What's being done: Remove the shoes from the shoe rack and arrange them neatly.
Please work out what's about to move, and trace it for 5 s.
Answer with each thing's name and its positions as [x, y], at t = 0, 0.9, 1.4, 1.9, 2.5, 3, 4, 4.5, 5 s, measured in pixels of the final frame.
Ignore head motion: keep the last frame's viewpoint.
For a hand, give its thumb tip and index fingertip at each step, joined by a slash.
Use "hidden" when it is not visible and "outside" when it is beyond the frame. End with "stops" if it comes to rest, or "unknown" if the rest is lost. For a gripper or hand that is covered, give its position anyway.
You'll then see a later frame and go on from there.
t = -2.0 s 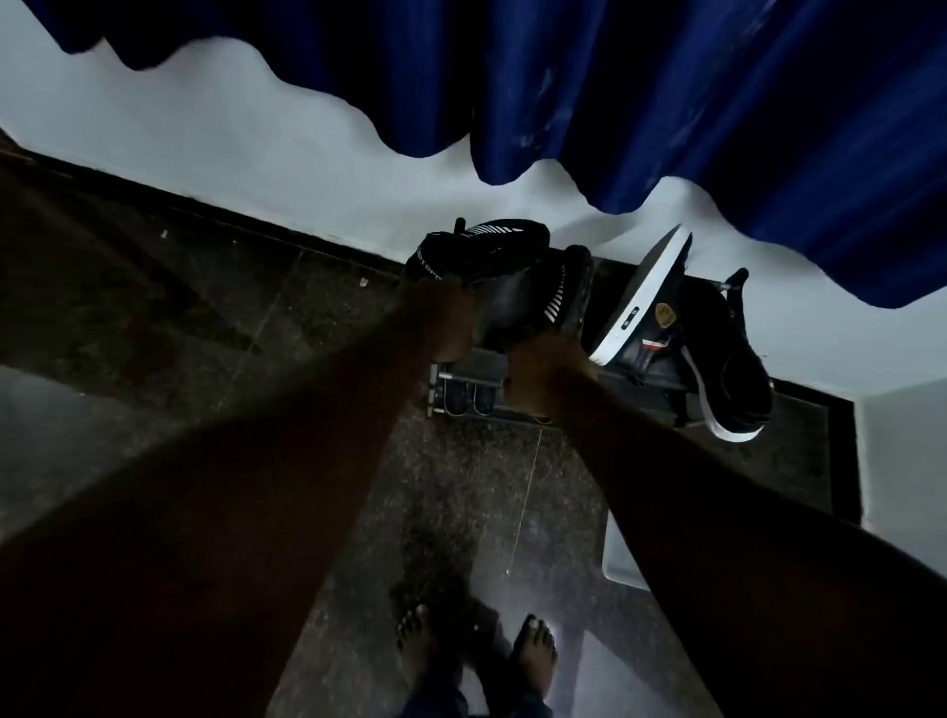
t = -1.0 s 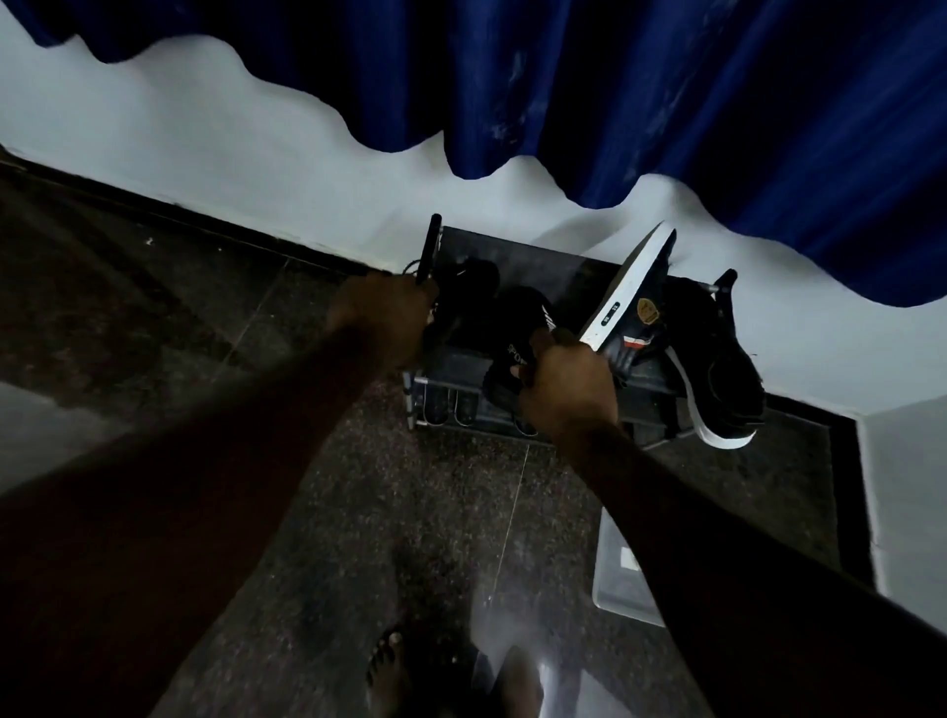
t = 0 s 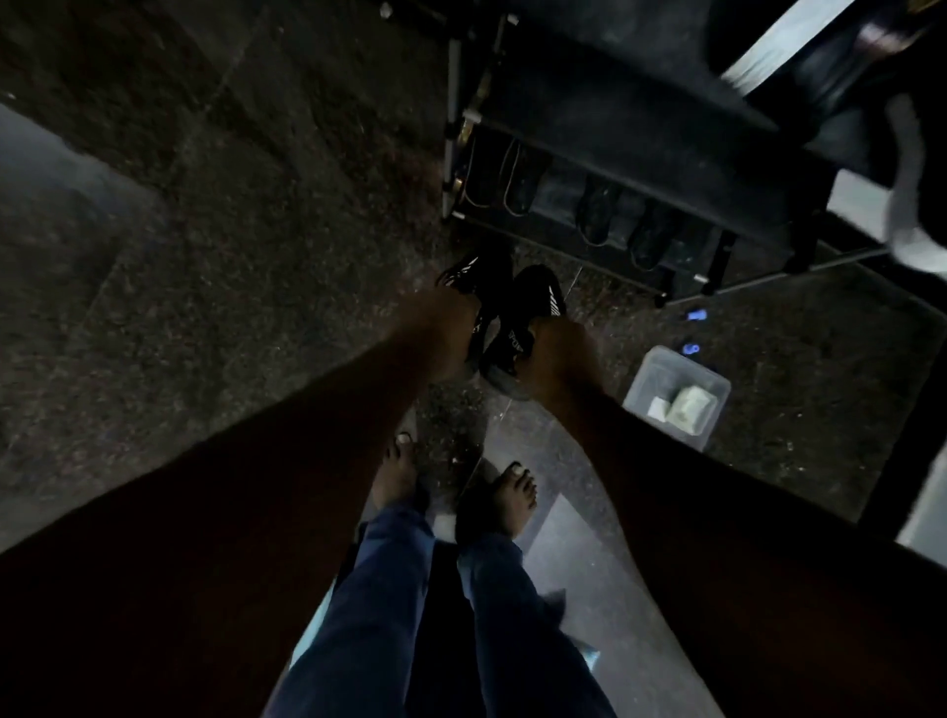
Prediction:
black sneaker with white stripes: [471, 296] [456, 278] [456, 269] [462, 263] stops
black sneaker with white stripes: [522, 323] [502, 281] [502, 276] [498, 286] stops
black sneaker with white sole: [821, 52] [821, 52] [821, 52] [821, 52] [821, 52] outside outside [723, 219] [677, 334]
black sneaker with white sole: [906, 163] [906, 163] [906, 163] [906, 163] [906, 163] [929, 123] [898, 136] [793, 301] [717, 376]
left hand: [460, 332]/[459, 321] [457, 319]/[453, 315] [446, 311]/[445, 305] [484, 303]/[493, 275] [692, 216]/[711, 174] [863, 102]/[868, 84] [803, 60]/[802, 47] [657, 324]/[706, 307] [622, 432]/[671, 408]
right hand: [523, 360]/[526, 340] [486, 336]/[490, 332] [475, 323]/[481, 312] [494, 315]/[504, 300] [683, 217]/[681, 202] outside [899, 323]/[937, 283] [786, 454]/[807, 434] [706, 480]/[716, 462]

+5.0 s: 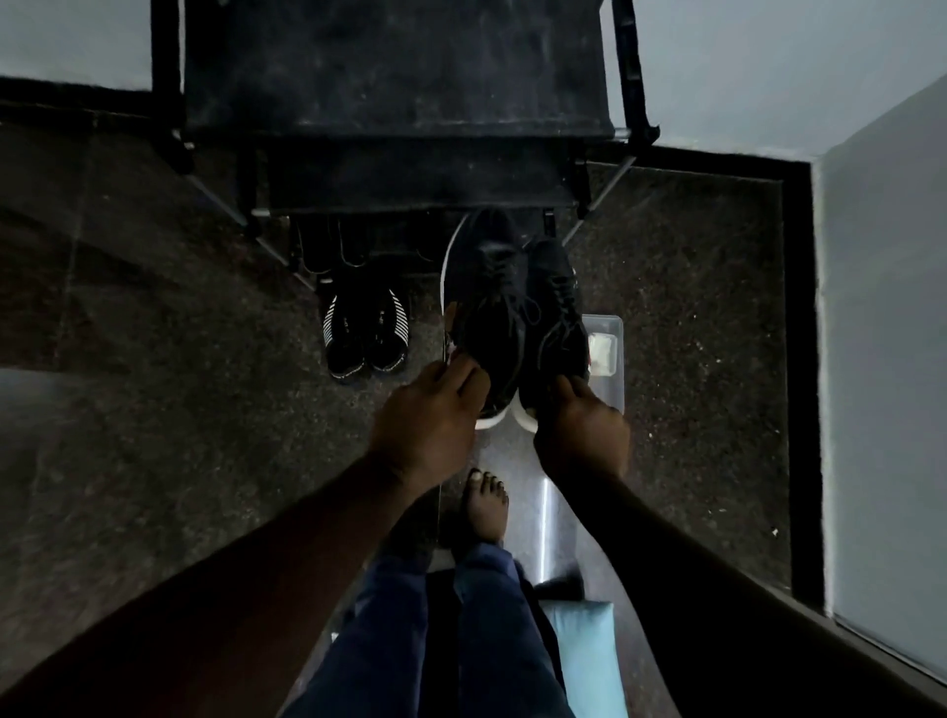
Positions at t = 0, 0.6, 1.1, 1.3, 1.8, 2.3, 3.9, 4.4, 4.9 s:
black sneaker with white sole: [484, 311] [456, 350] [452, 337] [451, 332] [449, 327] [447, 350] stops
black sneaker with white sole: [553, 326] [508, 355] [493, 329] [493, 329] [488, 324] [485, 371] stops
left hand: [453, 416]/[475, 380] [456, 388]/[457, 369] [443, 385]/[451, 373] [440, 379]/[449, 374] [440, 382]/[453, 361] [415, 348]/[421, 323] [305, 343]/[303, 320] [308, 326]/[305, 308] [318, 265]/[324, 270]
right hand: [558, 420]/[557, 402] [517, 392]/[517, 375] [501, 380]/[501, 373] [496, 382]/[497, 378] [476, 373]/[482, 364] [436, 340]/[449, 323] [360, 330]/[368, 323] [338, 319]/[343, 306] [355, 270]/[360, 284]

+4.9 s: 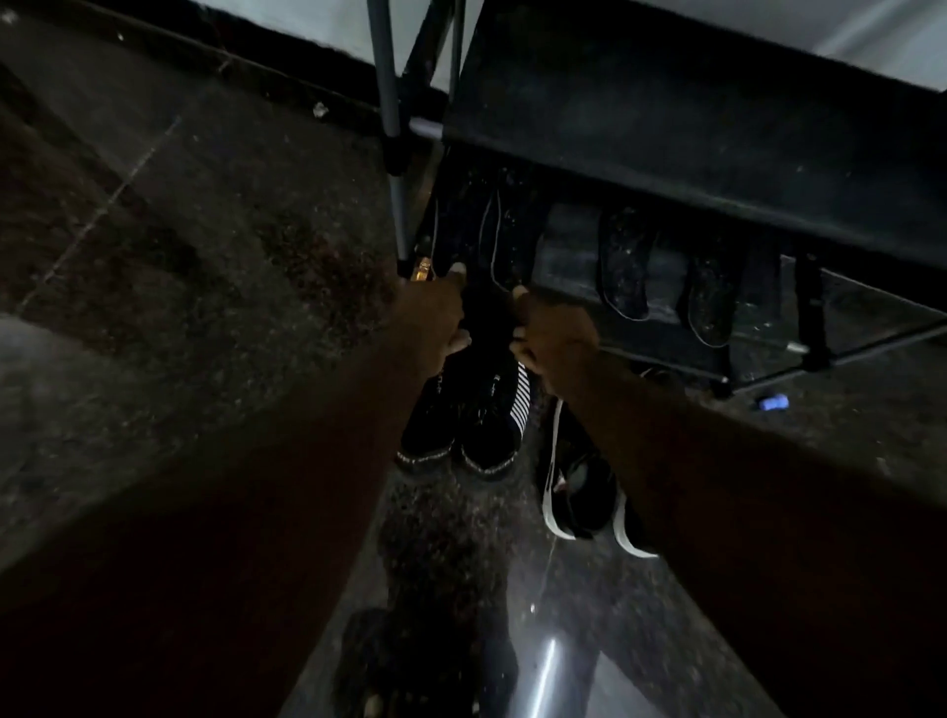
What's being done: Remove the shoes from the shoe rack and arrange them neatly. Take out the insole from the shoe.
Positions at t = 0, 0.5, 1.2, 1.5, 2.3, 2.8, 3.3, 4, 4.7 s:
black insole: [460, 219] [466, 234] [462, 586] [413, 677] [419, 616] [411, 581] [412, 574] [413, 582] [413, 582]
black insole: [516, 229] [518, 241] [541, 602] outside [475, 652] [472, 629] [468, 636] [481, 651] [481, 651]
left hand: [460, 266]/[463, 277] [471, 277]/[483, 296] [464, 689]/[483, 678] outside [418, 695]/[425, 670] [403, 663]/[420, 645] [418, 652]/[407, 638] [422, 652]/[368, 630] [657, 416]/[664, 415]
right hand: [511, 292]/[510, 317] [514, 286]/[503, 300] [555, 687]/[539, 685] outside [487, 685]/[479, 703] [470, 666]/[473, 687] [461, 673]/[472, 680] [510, 623]/[522, 630] [672, 422]/[673, 429]

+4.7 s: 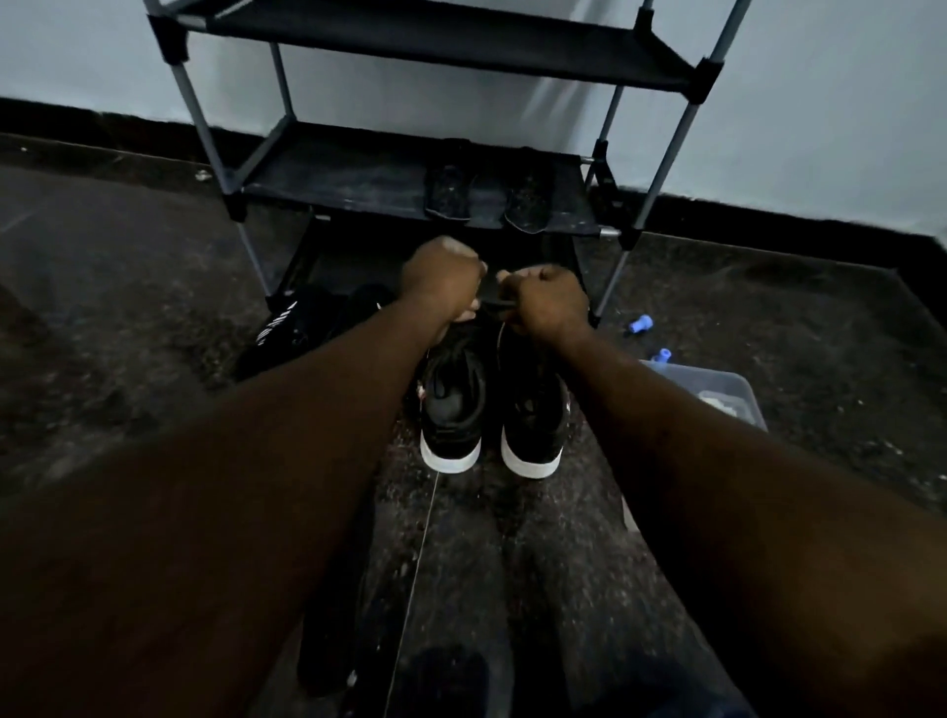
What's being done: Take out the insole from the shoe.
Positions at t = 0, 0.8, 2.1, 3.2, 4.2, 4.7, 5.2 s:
black insole: [448, 182] [458, 238] [410, 628] [416, 653] [481, 673] stops
black insole: [528, 191] [501, 227] [497, 611] [501, 608] [528, 618] stops
left hand: [478, 269]/[482, 264] [443, 267]/[447, 268] [409, 706]/[427, 689] [431, 684]/[402, 665] [508, 627]/[495, 577] [526, 521]/[518, 488] [516, 496]/[500, 450]
right hand: [496, 275]/[506, 291] [529, 265]/[520, 274] [533, 660]/[525, 667] [516, 667]/[537, 668] [526, 611]/[541, 595] [628, 498]/[631, 494] [691, 469]/[715, 440]

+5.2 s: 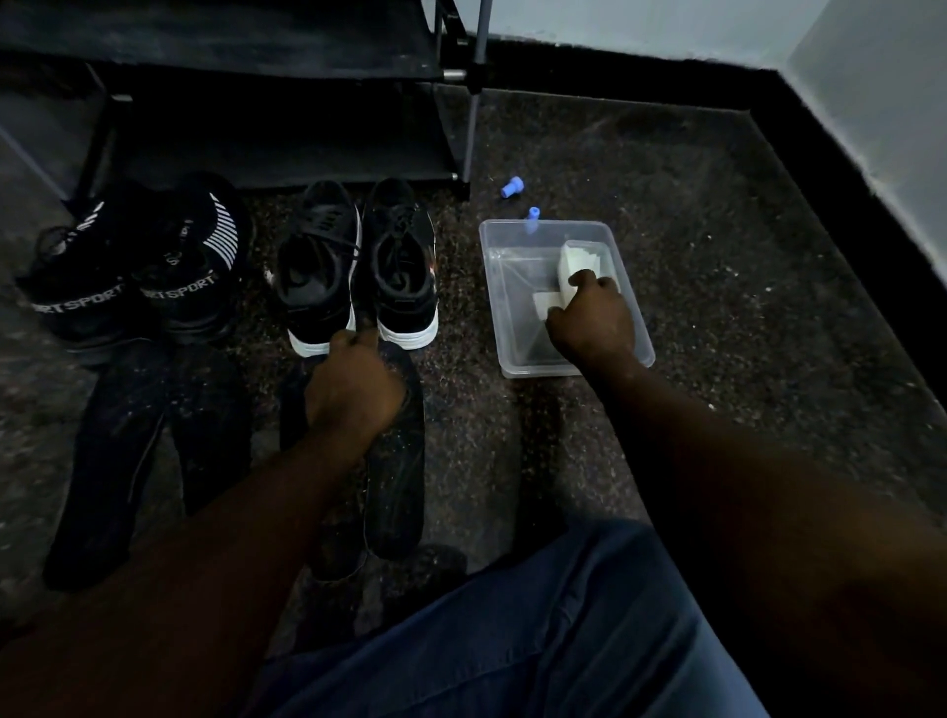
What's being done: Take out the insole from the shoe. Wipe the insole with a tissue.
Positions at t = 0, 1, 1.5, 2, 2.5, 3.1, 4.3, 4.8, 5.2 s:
black insole: [395, 452] [407, 456] [397, 460] [411, 464] [397, 470] [399, 475] outside [130, 628] [192, 612]
white tissue: hidden hidden hidden hidden [595, 271] hidden [251, 451] [337, 427] [299, 423]
white tissue pack: [586, 269] [550, 324] [546, 329] [557, 328] [557, 328] [544, 329] [537, 339] stops
left hand: [391, 369]/[371, 328] [405, 350]/[408, 349] [393, 349]/[397, 349] [383, 351]/[388, 347] [379, 344]/[387, 340] [387, 358]/[393, 354] [155, 362]/[279, 381] [192, 369]/[285, 355] [219, 364]/[333, 376]
right hand: [554, 312]/[576, 282] [540, 309]/[558, 308] [547, 315]/[566, 311] [591, 296]/[584, 290] [588, 267]/[586, 253] [542, 338]/[560, 322] [255, 425]/[242, 394] [325, 378]/[339, 383] [297, 387]/[309, 382]

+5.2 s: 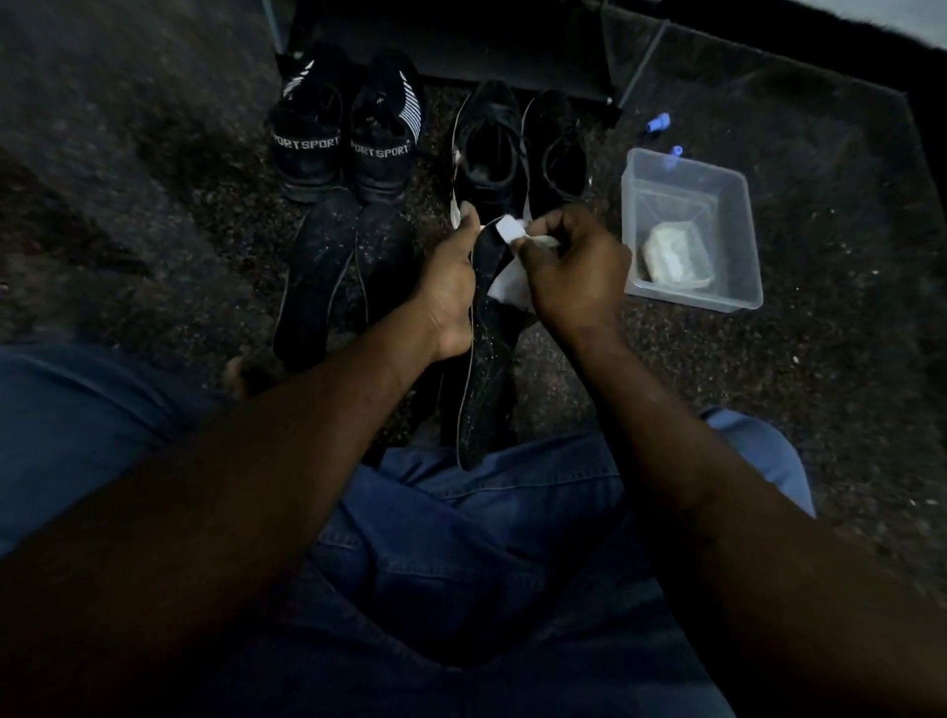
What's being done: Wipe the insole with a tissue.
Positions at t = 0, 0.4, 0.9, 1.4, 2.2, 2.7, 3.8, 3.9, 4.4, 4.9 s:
black insole: [490, 348] [497, 352] [497, 355] [507, 353] [509, 345] [521, 361] [514, 356] [518, 364] [507, 367] [505, 338]
white tissue: [515, 266] [508, 231] [507, 227] [515, 226] [534, 299] [543, 293] [548, 241] [536, 247] [521, 264] [547, 268]
left hand: [465, 208]/[529, 243] [480, 206]/[534, 243] [482, 204]/[535, 238] [487, 203]/[537, 235] [489, 203]/[519, 243] [500, 227]/[521, 262] [525, 209]/[572, 257] [517, 205]/[571, 256] [506, 214]/[558, 277] [492, 194]/[551, 246]
right hand: [523, 238]/[532, 235] [522, 243]/[519, 234] [522, 255]/[511, 236] [522, 260]/[511, 231] [554, 295]/[543, 275] [558, 309]/[549, 289] [554, 237]/[549, 228] [536, 247]/[530, 234] [525, 266]/[514, 242] [561, 275]/[555, 259]

